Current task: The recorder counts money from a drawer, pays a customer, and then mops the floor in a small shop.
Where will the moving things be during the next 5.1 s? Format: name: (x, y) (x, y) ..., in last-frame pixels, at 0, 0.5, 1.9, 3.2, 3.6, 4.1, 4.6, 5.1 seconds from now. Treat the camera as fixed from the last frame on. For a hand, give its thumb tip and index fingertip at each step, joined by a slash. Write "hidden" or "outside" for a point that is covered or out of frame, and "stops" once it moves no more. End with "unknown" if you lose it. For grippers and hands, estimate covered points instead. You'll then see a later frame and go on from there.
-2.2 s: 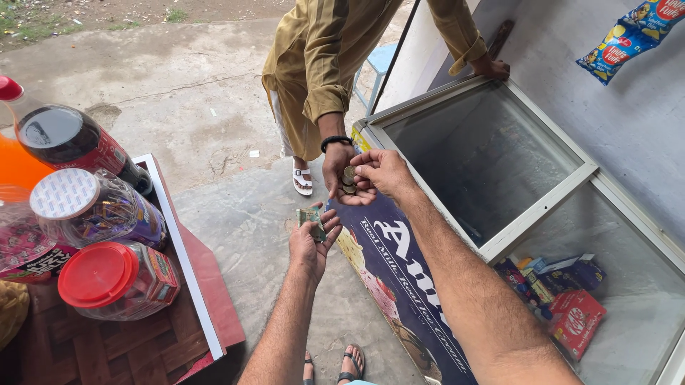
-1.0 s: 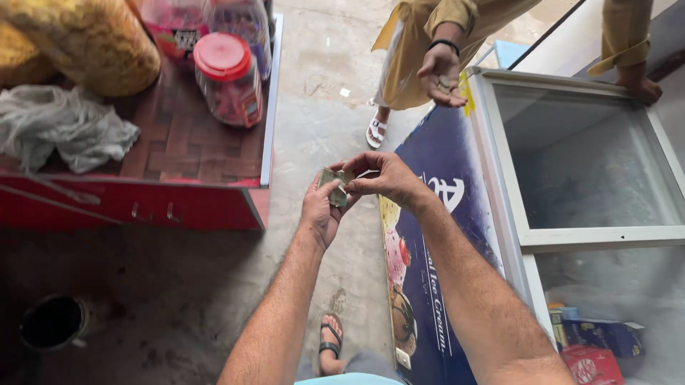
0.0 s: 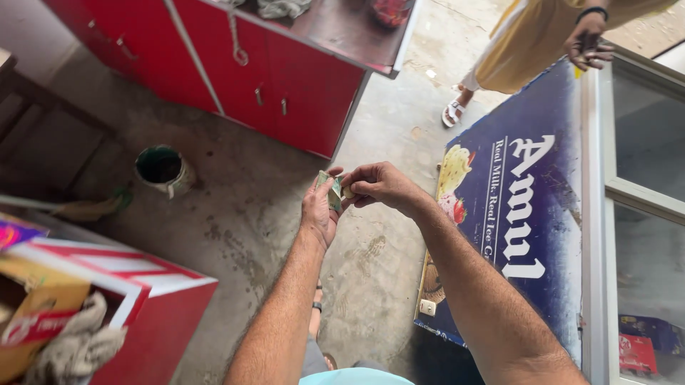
folded green banknotes: (331, 189) (293, 321) outside outside outside outside outside outside
left hand: (329, 178)/(340, 169) (297, 319)/(301, 291) outside outside outside outside outside outside
right hand: (350, 187)/(343, 186) (314, 327)/(306, 314) outside outside outside outside outside outside

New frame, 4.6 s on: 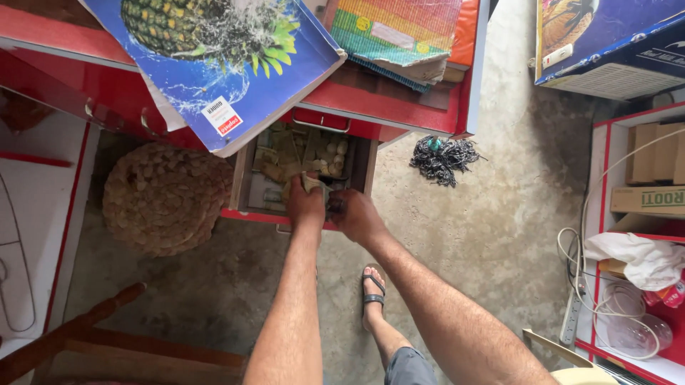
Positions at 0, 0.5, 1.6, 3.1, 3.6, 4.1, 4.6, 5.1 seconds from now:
folded green banknotes: (311, 184) (293, 180) hidden hidden hidden hidden hidden hidden
small metal coin: hidden hidden hidden hidden (322, 180) (402, 166) (620, 125) outside
red-fronted cash drawer: (300, 176) (304, 185) (301, 191) (301, 191) (301, 191) (301, 191) (301, 191) hidden
left hand: (315, 188)/(309, 173) (301, 186)/(289, 168) (315, 194)/(303, 182) (313, 190)/(308, 180) (306, 177)/(310, 165) (387, 164)/(392, 157) (611, 114)/(606, 106) outside
right hand: (334, 217)/(329, 198) (344, 192)/(341, 171) (322, 214)/(323, 210) (325, 184)/(328, 178) (326, 180)/(321, 175) (411, 175)/(405, 164) (642, 135)/(627, 115) outside

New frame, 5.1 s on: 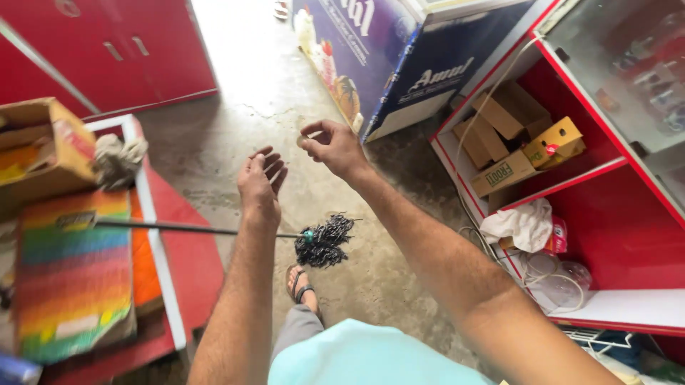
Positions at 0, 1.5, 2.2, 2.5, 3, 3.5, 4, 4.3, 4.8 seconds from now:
small metal coin: (302, 140) outside outside outside hidden hidden hidden hidden hidden
left hand: (259, 156)/(269, 149) outside outside outside outside outside outside outside (153, 8)/(127, 8)
right hand: (301, 143)/(303, 134) outside outside outside outside outside outside outside outside

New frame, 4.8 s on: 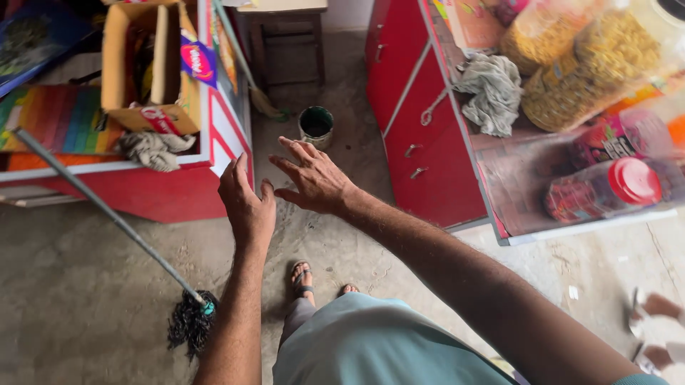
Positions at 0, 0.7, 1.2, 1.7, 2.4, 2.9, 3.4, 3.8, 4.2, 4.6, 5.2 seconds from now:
black string mop: (195, 295) (195, 295) (139, 209) (178, 320) (184, 320) (134, 370) outside outside outside outside outside
left hand: (266, 181)/(243, 155) (156, 221)/(117, 207) (115, 205)/(72, 197) (127, 190)/(99, 187) (106, 240)/(107, 246) (131, 285)/(139, 295) (160, 344)/(165, 354) (143, 303)/(146, 314) (122, 316)/(129, 328) outside outside
right hand: (277, 195)/(273, 158) (170, 233)/(142, 199) (113, 215)/(81, 187) (85, 191)/(44, 178) (47, 240)/(42, 224) (119, 283)/(122, 281) (134, 353)/(126, 356) (121, 312)/(108, 326) (102, 330)/(92, 338) outside outside

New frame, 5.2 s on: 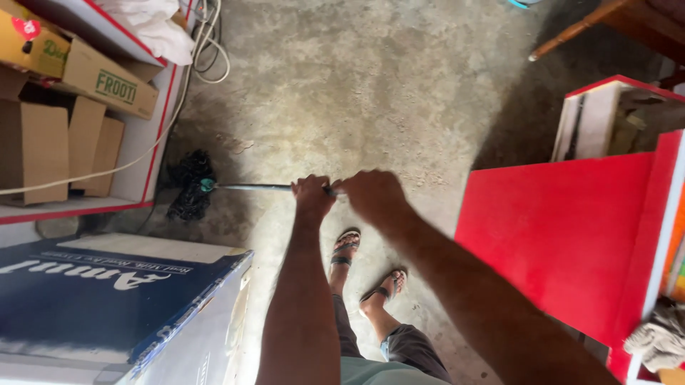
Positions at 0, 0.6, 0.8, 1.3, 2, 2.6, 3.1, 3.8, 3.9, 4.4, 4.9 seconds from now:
black string mop: (212, 186) (255, 229) (271, 252) (423, 240) (404, 242) (468, 268) (398, 245) (453, 272) (417, 262) (466, 316) (427, 318)
left hand: (339, 183)/(330, 187) (360, 231)/(354, 231) (384, 240)/(372, 245) (500, 285)/(478, 289) (463, 303)/(453, 300) (477, 314)/(474, 311) (447, 301)/(438, 297) (489, 349)/(472, 335) (455, 338)/(439, 325) (510, 377)/(492, 371) (480, 368)/(457, 360)
right hand: (355, 193)/(335, 191) (391, 257)/(370, 250) (415, 274)/(390, 271) (531, 332)/(531, 333) (496, 363)/(490, 359) (515, 373)/(513, 362) (478, 362)/(472, 357) outside outside/(485, 382) outside outside

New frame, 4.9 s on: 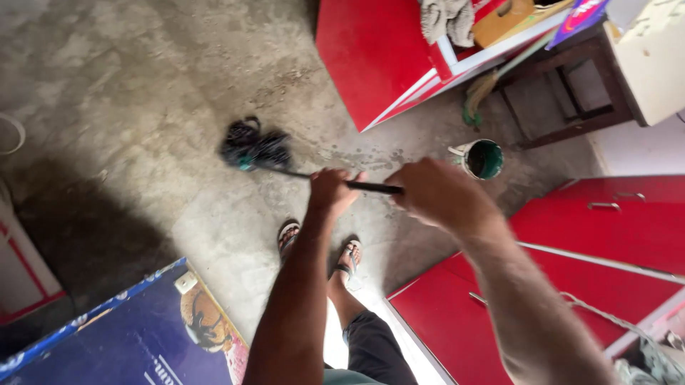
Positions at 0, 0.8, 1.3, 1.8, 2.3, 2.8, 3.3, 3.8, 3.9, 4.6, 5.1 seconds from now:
black string mop: (253, 159) (287, 193) (87, 292) (137, 250) (31, 308) (135, 255) (127, 267) (188, 258) (219, 246) (304, 254) (396, 212)
left hand: (365, 174)/(348, 185) (407, 179)/(390, 189) (210, 260)/(193, 256) (288, 194)/(278, 198) (172, 280)/(160, 269) (242, 192)/(243, 194) (209, 213)/(213, 197) (256, 222)/(249, 226) (280, 217)/(275, 220) (363, 246)/(352, 234) (417, 227)/(409, 225)
right hand: (393, 198)/(389, 197) (447, 214)/(435, 197) (213, 273)/(208, 270) (295, 209)/(287, 196) (174, 281)/(161, 280) (188, 221)/(189, 208) (107, 254)/(127, 252) (194, 274)/(209, 292) (258, 273)/(266, 290) (475, 310)/(451, 316) (468, 338)/(467, 348)

